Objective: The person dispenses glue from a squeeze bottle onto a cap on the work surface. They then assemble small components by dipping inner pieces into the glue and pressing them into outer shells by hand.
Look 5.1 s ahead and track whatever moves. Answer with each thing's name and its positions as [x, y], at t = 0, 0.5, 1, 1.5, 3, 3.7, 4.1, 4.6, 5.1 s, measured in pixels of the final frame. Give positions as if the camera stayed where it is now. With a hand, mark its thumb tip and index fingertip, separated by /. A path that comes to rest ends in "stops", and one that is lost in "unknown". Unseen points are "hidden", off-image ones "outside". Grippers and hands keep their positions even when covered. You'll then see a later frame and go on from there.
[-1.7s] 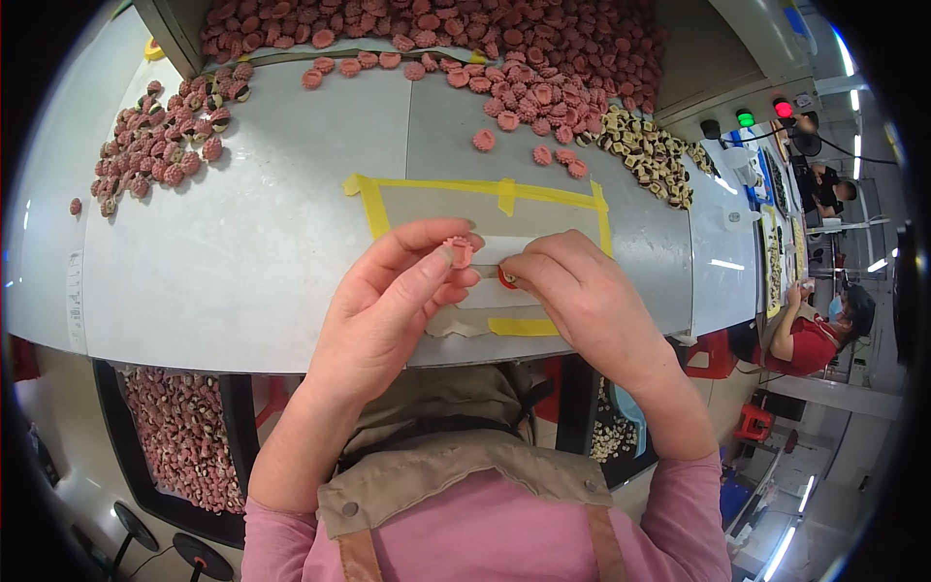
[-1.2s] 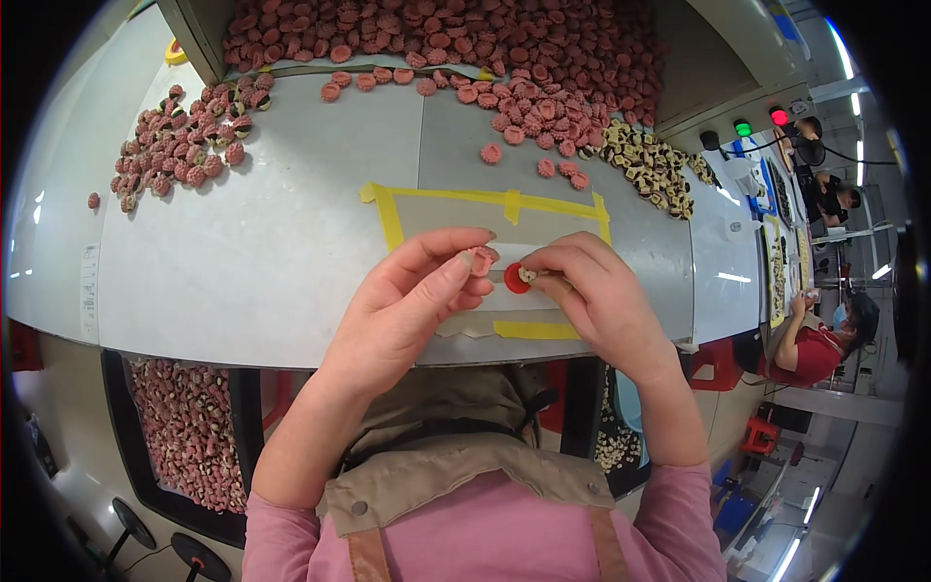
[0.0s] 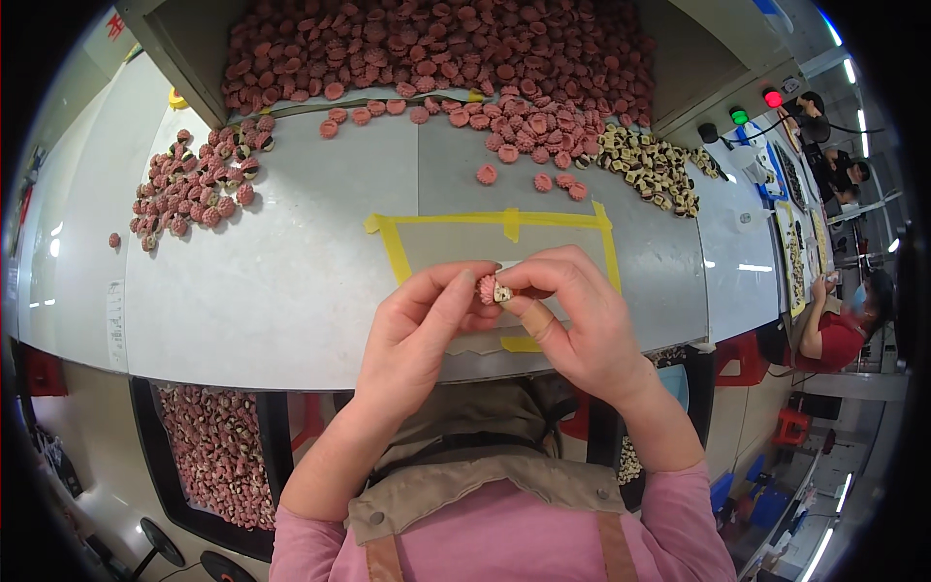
pink bumpy outer shell: [487, 288] [492, 287] [498, 318] [493, 324] hidden hidden hidden hidden hidden
cream and brown inner piece: [502, 292] [505, 287] [510, 321] [492, 331] hidden hidden hidden hidden hidden
pink bumpy outer shell: hidden hidden hidden hidden hidden [350, 174] [462, 246] [498, 270] [485, 269]
cream and brown inner piece: hidden hidden hidden hidden hidden hidden hidden [599, 160] [636, 219]
left hand: [466, 286]/[485, 268] [482, 303]/[495, 270] [482, 310]/[476, 255] [491, 330]/[486, 268] [297, 166]/[302, 142] [355, 186]/[357, 159] [460, 256]/[456, 222] [495, 284]/[498, 251] [477, 285]/[482, 244]
right hand: [512, 306]/[508, 282] [511, 306]/[514, 281] [502, 350]/[494, 297] [491, 358]/[497, 309] [643, 235]/[637, 217] [606, 187]/[601, 177] [621, 172]/[620, 160] [600, 175]/[604, 159] [649, 217]/[647, 211]

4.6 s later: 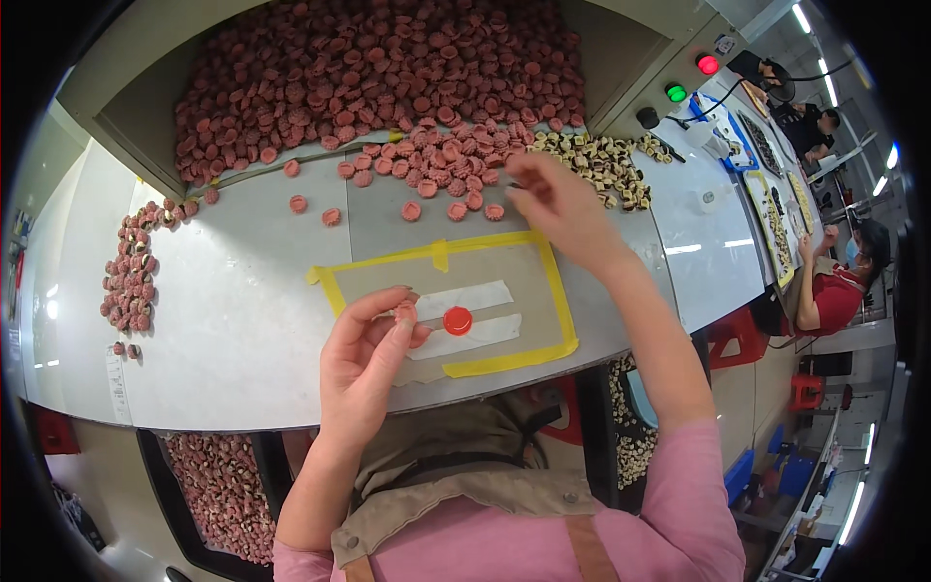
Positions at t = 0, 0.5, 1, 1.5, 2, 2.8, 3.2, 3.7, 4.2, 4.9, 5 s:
pink bumpy outer shell: [406, 313] [398, 312] [415, 309] [422, 311] [437, 310] [415, 339] [426, 303] [434, 319] [446, 346] hidden hidden
cream and brown inner piece: [512, 180] [566, 231] [559, 239] [466, 317] hidden hidden [445, 301] [442, 319] [455, 350] hidden hidden
left hand: [403, 327]/[405, 295] [385, 330]/[390, 291] [376, 327]/[394, 293] [398, 337]/[400, 297] [402, 334]/[407, 298] [406, 314]/[429, 283] [394, 326]/[408, 296] [411, 332]/[425, 305] [414, 358]/[399, 287] [384, 336]/[371, 293] [285, 302]/[276, 277]
right hand: [514, 196]/[518, 178] [580, 226]/[579, 220] [575, 240]/[571, 227] [472, 332]/[462, 315] [474, 334]/[462, 318] [486, 312]/[473, 302] [470, 314]/[461, 302] [443, 335]/[434, 312] [432, 397]/[423, 345] [475, 337]/[475, 302] [539, 243]/[539, 224]

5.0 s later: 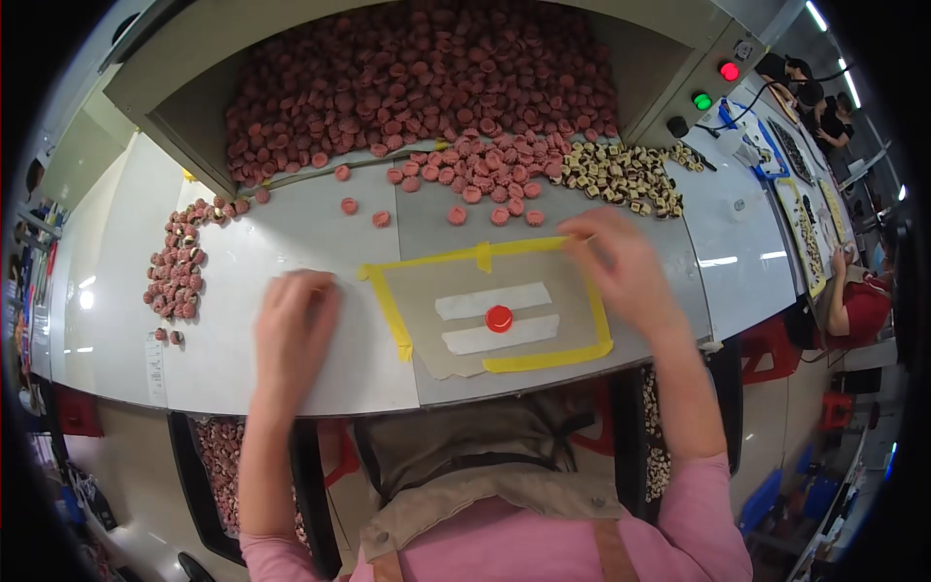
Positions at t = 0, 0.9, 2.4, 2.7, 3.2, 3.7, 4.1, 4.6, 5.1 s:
pink bumpy outer shell: [457, 215] hidden [437, 299] [436, 311] [427, 315] [423, 316] [421, 323] [418, 344] [431, 352]
cream and brown inner piece: hidden hidden [585, 232] [513, 287] [489, 307] [452, 306] [422, 319] [418, 348] [437, 356]
left hand: [327, 302]/[319, 277] [472, 224]/[460, 203] [439, 318]/[440, 286] [441, 326]/[442, 298] [430, 326]/[438, 298] [424, 325]/[435, 300] [434, 344]/[431, 312] [426, 352]/[416, 285] [428, 362]/[421, 304]
right hand: [571, 251]/[571, 232] [612, 222]/[606, 201] [603, 238]/[600, 225] [544, 292]/[535, 278] [519, 314]/[508, 299] [485, 318]/[480, 294] [450, 336]/[451, 316] [437, 376]/[434, 331] [469, 373]/[461, 331]

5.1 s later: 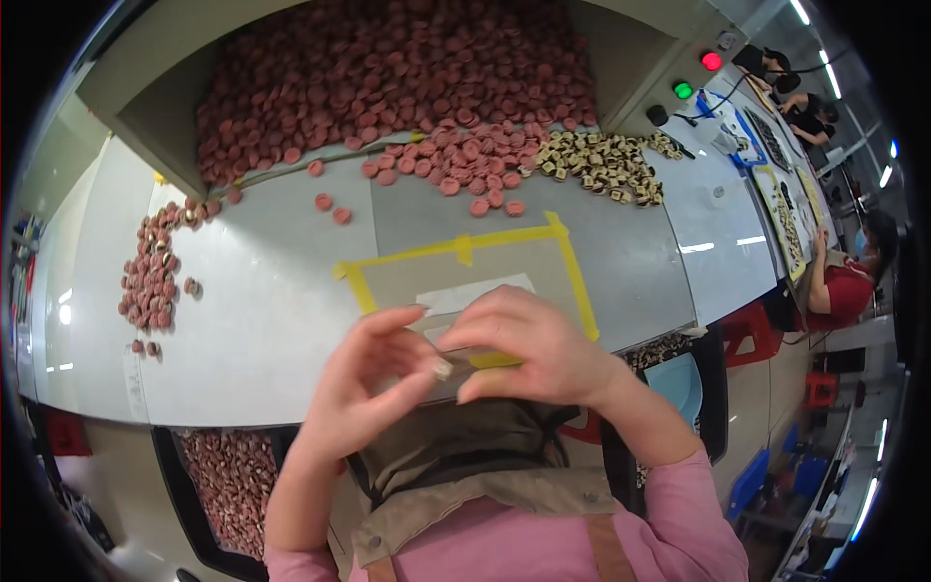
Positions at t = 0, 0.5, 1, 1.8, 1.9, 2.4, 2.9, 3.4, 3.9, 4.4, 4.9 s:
pink bumpy outer shell: [433, 365] [200, 247] stops
cream and brown inner piece: [442, 370] [205, 250] stops
pink bumpy outer shell: [342, 215] [342, 215] [366, 274] [454, 310] [451, 315] [442, 318] [440, 320] [444, 319] [445, 327] [458, 341] hidden
cream and brown inner piece: hidden hidden [605, 232] [607, 249] [608, 253] [539, 295] [479, 319] [467, 323] [453, 328] [465, 340] hidden
left hand: [423, 372]/[412, 309] [307, 247]/[312, 213] [375, 288]/[369, 261] [446, 327]/[448, 291] [442, 326]/[447, 294] [431, 331]/[437, 298] [425, 329]/[434, 299] [430, 331]/[436, 300] [432, 332]/[444, 310] [441, 348]/[455, 323] [469, 363]/[465, 282]
right hand: [470, 381]/[459, 338] [569, 180]/[573, 165] [600, 245]/[602, 231] [618, 261]/[610, 247] [618, 266]/[613, 253] [560, 292]/[555, 275] [494, 328]/[486, 311] [505, 324]/[493, 308] [469, 335]/[462, 311] [461, 347]/[465, 316] [484, 376]/[489, 331]

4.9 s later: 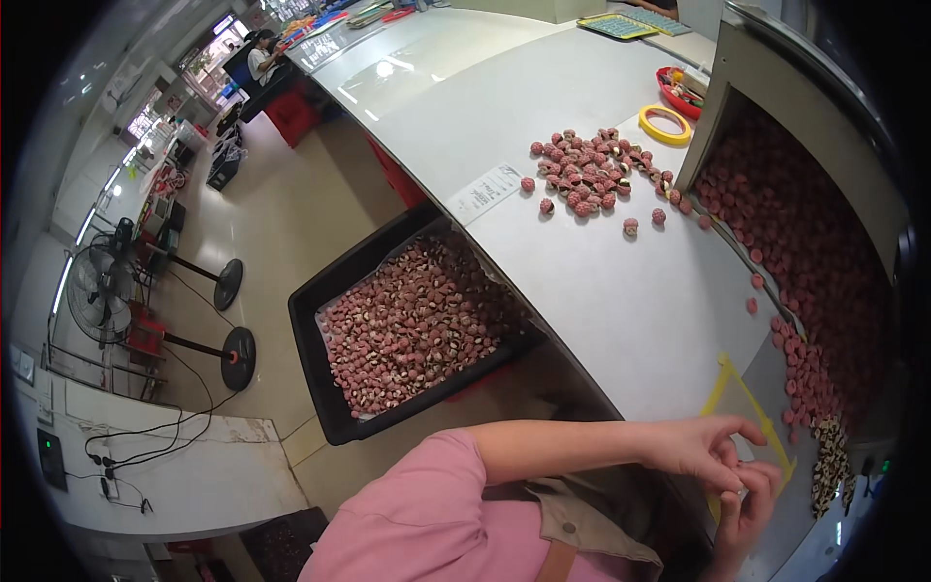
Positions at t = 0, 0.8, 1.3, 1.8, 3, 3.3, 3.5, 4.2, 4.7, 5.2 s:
pink bumpy outer shell: [752, 306] [752, 306] hidden hidden [735, 434] [731, 429] [730, 425] [730, 420] [731, 427] [726, 445]
cream and brown inner piece: hidden hidden hidden hidden [802, 476] [742, 453] [746, 449] [740, 444] [725, 436] [714, 454]
left hand: [734, 484]/[757, 441] [712, 271]/[720, 260] [777, 341]/[781, 331] [755, 396]/[761, 379] [729, 445]/[748, 420] [735, 424]/[746, 410] [731, 423]/[745, 411] [736, 411]/[743, 406] [734, 426]/[743, 418] [726, 439]/[743, 415]
right hand: [723, 498]/[735, 479] [820, 489]/[829, 479] [812, 501]/[819, 489] [795, 487]/[797, 478] [790, 492]/[795, 485] [744, 466]/[756, 455] [749, 459]/[760, 450] [744, 453]/[754, 446] [744, 442]/[755, 434] [731, 451]/[760, 426]

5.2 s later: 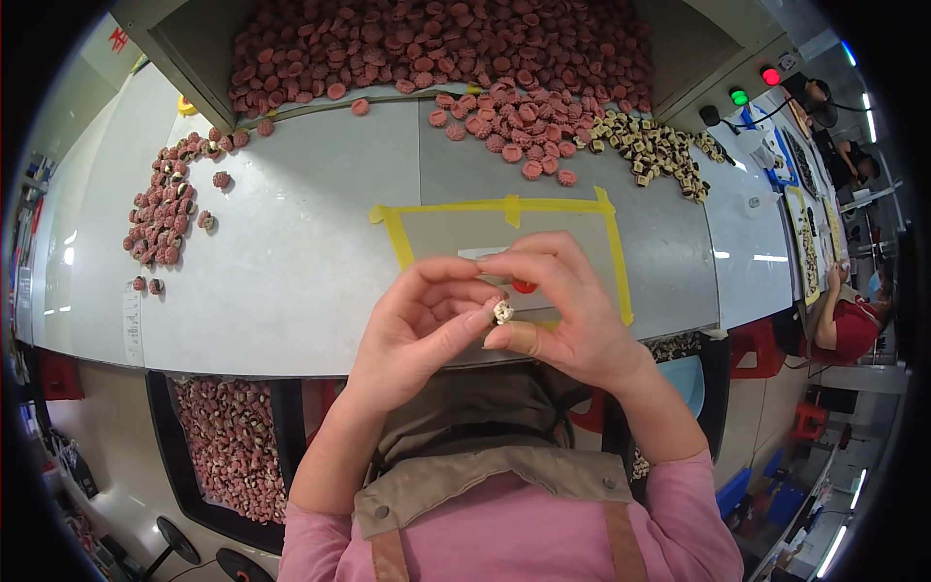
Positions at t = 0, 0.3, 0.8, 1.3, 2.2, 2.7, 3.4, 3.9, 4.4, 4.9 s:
pink bumpy outer shell: [495, 307] [493, 320] hidden hidden [178, 216] stops
cream and brown inner piece: [503, 311] [502, 323] hidden hidden [182, 221] stops
pink bumpy outer shell: hidden hidden hidden hidden [414, 261] [457, 281] [440, 245] [456, 273] [456, 278] [455, 270]
left hand: [477, 316]/[476, 269] [475, 314]/[463, 246] [386, 274]/[382, 246] [540, 180]/[539, 165] [436, 266]/[435, 253] [476, 280]/[471, 276] [439, 246]/[470, 236] [472, 273]/[479, 247] [478, 277]/[482, 248] [473, 269]/[479, 234]
right hand: [490, 328]/[499, 271] [487, 349]/[496, 304] [580, 231]/[574, 208] [643, 189]/[642, 173] [647, 218]/[647, 207] [653, 217]/[654, 202] [659, 223]/[655, 205] [668, 222]/[665, 203] [657, 224]/[655, 209] [660, 222]/[659, 206]

